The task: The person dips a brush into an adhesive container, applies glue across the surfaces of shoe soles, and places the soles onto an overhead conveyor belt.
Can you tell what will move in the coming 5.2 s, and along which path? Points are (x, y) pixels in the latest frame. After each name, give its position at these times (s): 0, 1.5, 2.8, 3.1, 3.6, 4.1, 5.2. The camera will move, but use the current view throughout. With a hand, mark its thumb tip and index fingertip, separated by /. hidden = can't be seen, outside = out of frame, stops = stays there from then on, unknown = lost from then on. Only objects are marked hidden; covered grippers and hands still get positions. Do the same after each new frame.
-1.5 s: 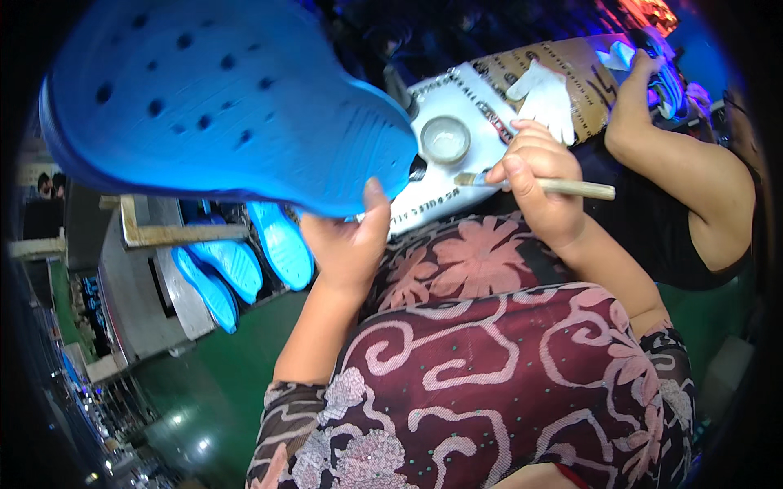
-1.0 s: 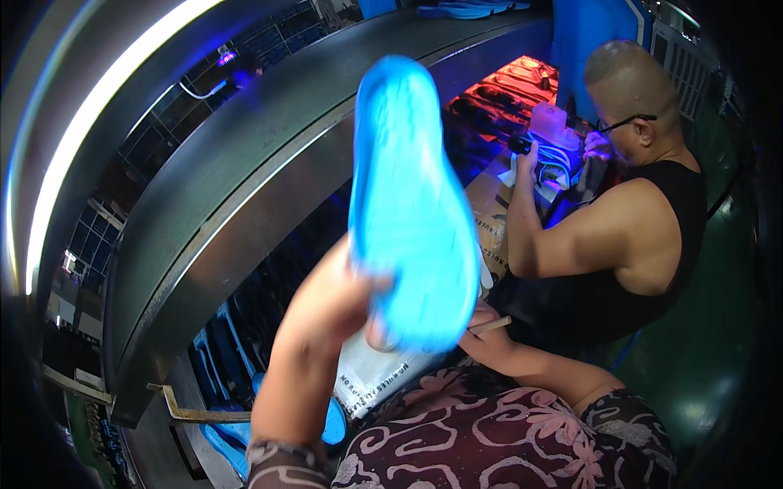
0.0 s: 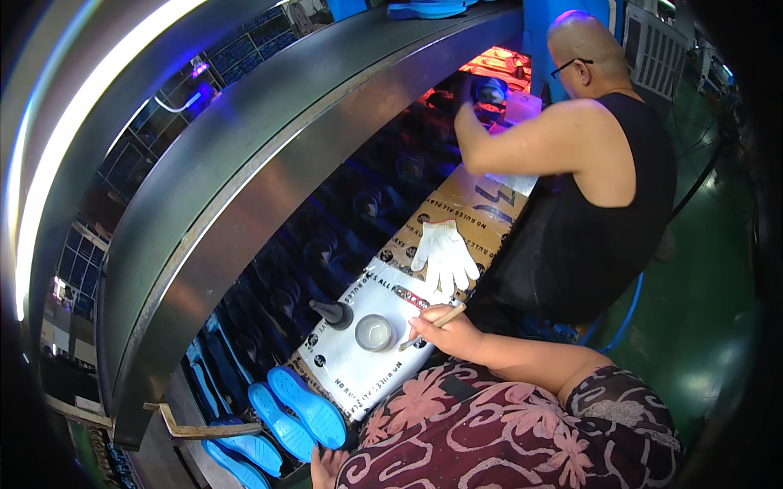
wooden-handled glue brush: (433, 325) (397, 304) (377, 367) (378, 371) (372, 371) (393, 350) (445, 318)
blue shoe sole: (307, 406) (250, 399) (237, 380) (236, 393) (236, 418) (217, 390) (420, 6)
left hand: (313, 440)/(331, 438) (319, 417)/(301, 405) (332, 391)/(317, 385) (334, 391)/(314, 382) (333, 391)/(327, 381) (315, 390)/(298, 377) (298, 402)/(294, 402)
right hand: (413, 322)/(416, 333) (379, 298)/(385, 309) (349, 370)/(362, 369) (350, 378)/(365, 375) (347, 378)/(363, 377) (366, 352)/(380, 357) (427, 312)/(429, 326)

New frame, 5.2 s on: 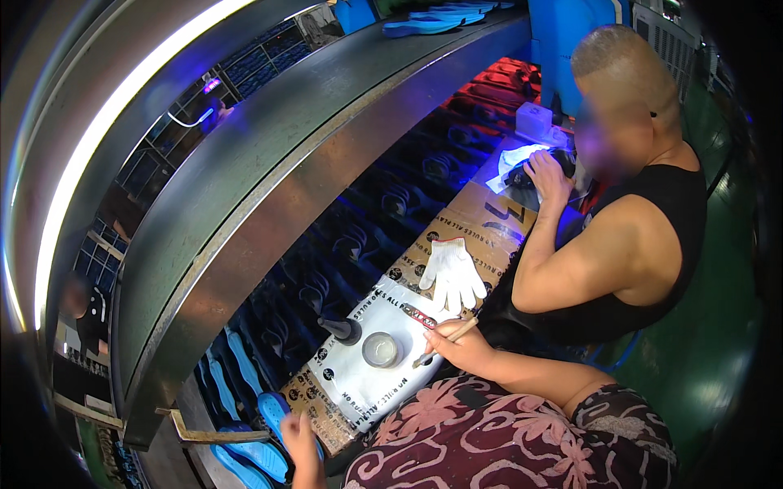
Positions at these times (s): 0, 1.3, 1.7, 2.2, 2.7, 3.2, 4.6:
wooden-handled glue brush: (447, 341) (378, 380) (375, 389) (382, 387) (376, 398) (378, 396) (453, 343)
blue shoe sole: (278, 422) (262, 391) (255, 380) (257, 382) (251, 383) (247, 389) (393, 41)
left hand: (304, 415)/(301, 415) (317, 412)/(309, 406) (326, 408)/(312, 399) (329, 409)/(318, 402) (331, 405)/(319, 401) (329, 406)/(318, 403) (340, 341)/(348, 327)
right hand: (428, 335)/(431, 348) (353, 379)/(367, 385) (350, 389)/(368, 390) (355, 391)/(369, 389) (353, 401)/(369, 398) (355, 395)/(371, 395) (454, 322)/(454, 340)

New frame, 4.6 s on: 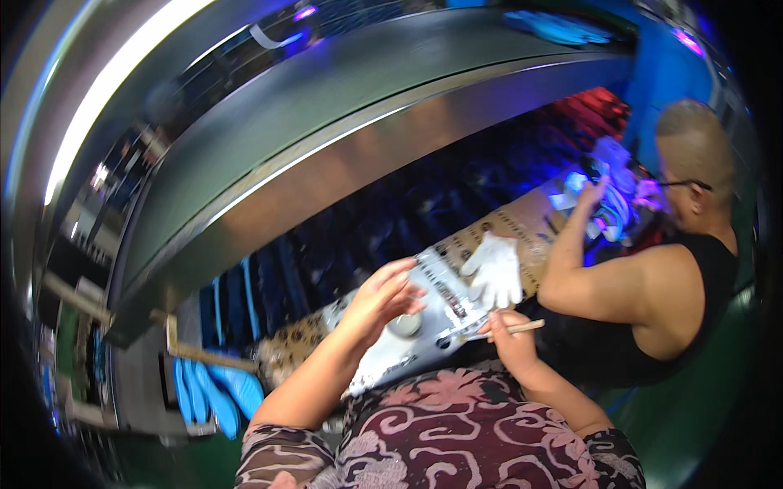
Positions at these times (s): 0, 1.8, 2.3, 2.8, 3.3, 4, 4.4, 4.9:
wooden-handled glue brush: (492, 334) hidden (434, 329) (456, 334) (471, 313) (435, 300) (448, 296) (420, 346)
blue shoe sole: (239, 389) (221, 380) (277, 439) (291, 366) (311, 348) (314, 351) (300, 329) (292, 303)
blue shoe sole: (218, 400) (218, 400) (234, 419) (270, 354) (280, 362) stops
blue shoe sole: hidden (235, 358) (299, 432) (319, 350) (325, 327) stops
left hand: (390, 292)/(398, 281) (226, 403)/(231, 405) (273, 465)/(278, 461) (286, 392)/(285, 393) (329, 388)/(331, 385) (312, 392)/(315, 380) (334, 365)/(321, 349) (358, 345)/(339, 326)

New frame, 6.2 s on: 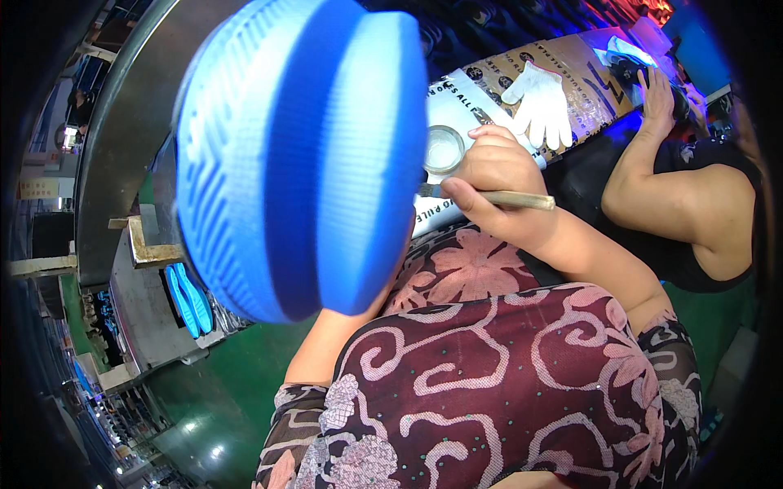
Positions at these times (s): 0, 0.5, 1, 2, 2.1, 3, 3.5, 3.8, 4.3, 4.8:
wooden-handled glue brush: (485, 197) (499, 183) (547, 161) (556, 171) (543, 167) (519, 166) (533, 160) (498, 191) (495, 198) (499, 200)
blue shoe sole: (306, 159) (323, 172) (249, 68) hidden hidden hidden hidden hidden hidden hidden
blue shoe sole: (270, 243) (270, 243) (270, 243) (270, 243) (270, 243) (282, 235) (274, 193) (298, 129) (308, 114) (315, 124)
left hand: (395, 194)/(378, 176) (397, 194)/(380, 179) (356, 181)/(320, 138) (304, 218)/(283, 190) (268, 259)/(238, 243) (279, 267)/(273, 269) (325, 233)/(306, 212) (376, 211)/(350, 184) (390, 212)/(364, 185) (394, 217)/(376, 192)
right hand: (447, 187)/(466, 194) (455, 177)/(463, 184) (528, 139)/(522, 160) (549, 148)/(537, 167) (529, 147)/(518, 168) (505, 141)/(497, 168) (520, 131)/(506, 159) (461, 178)/(467, 195) (461, 186)/(471, 191) (468, 193)/(474, 199)

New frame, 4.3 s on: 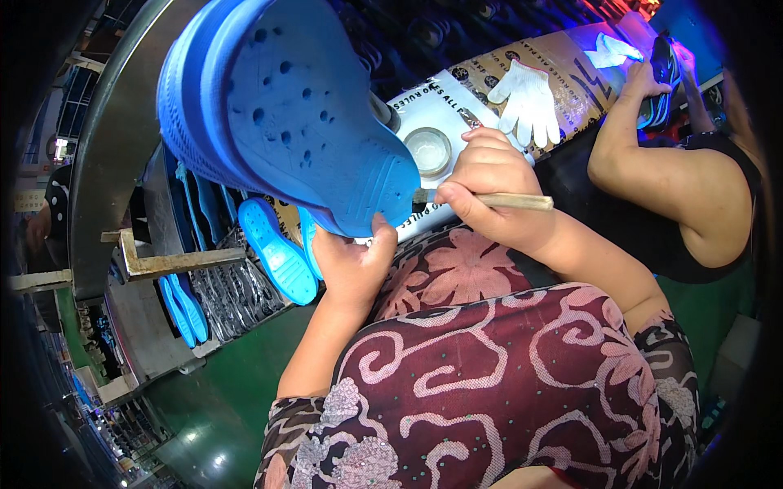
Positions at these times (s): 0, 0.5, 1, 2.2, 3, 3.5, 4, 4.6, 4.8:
wooden-handled glue brush: (482, 199) (487, 201) (488, 199) (541, 169) (565, 179) (517, 180) (527, 171) (471, 204) (468, 200)
blue shoe sole: (294, 122) (301, 132) (292, 145) (244, 104) hidden hidden hidden hidden hidden
blue shoe sole: (311, 242) (311, 242) (311, 242) (311, 242) (311, 242) (318, 216) (321, 197) (275, 161) (270, 151)
left hand: (378, 217)/(351, 190) (382, 222)/(364, 198) (386, 222)/(369, 193) (333, 198)/(304, 159) outside (314, 255)/(300, 251) (318, 234)/(325, 231) (366, 212)/(335, 190) (374, 209)/(344, 186)
right hand: (447, 188)/(458, 193) (455, 195)/(462, 201) (454, 193)/(460, 203) (521, 148)/(511, 171) (554, 160)/(542, 174) (502, 165)/(494, 181) (508, 153)/(498, 174) (433, 202)/(442, 206) (433, 197)/(444, 199)

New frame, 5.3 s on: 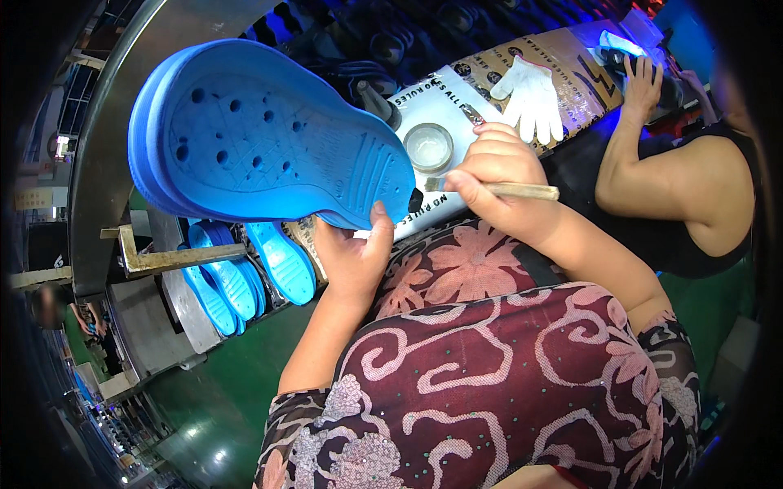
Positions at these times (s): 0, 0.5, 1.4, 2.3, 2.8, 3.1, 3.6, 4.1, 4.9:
wooden-handled glue brush: (492, 188) (490, 200) (485, 200) (568, 178) (565, 172) (529, 172) (528, 165) (489, 173) (497, 188)
blue shoe sole: (272, 143) (259, 169) (251, 163) outside hidden hidden hidden hidden hidden
blue shoe sole: (280, 257) (280, 257) (280, 257) (280, 257) (280, 257) (278, 249) (250, 230) (252, 184) (264, 158)
right hand: (450, 186)/(457, 187) (454, 198)/(462, 197) (452, 189)/(464, 197) (549, 155)/(542, 173) (551, 152)/(540, 169) (513, 154)/(502, 173) (509, 144)/(500, 169) (453, 157)/(450, 179) (452, 184)/(464, 188)

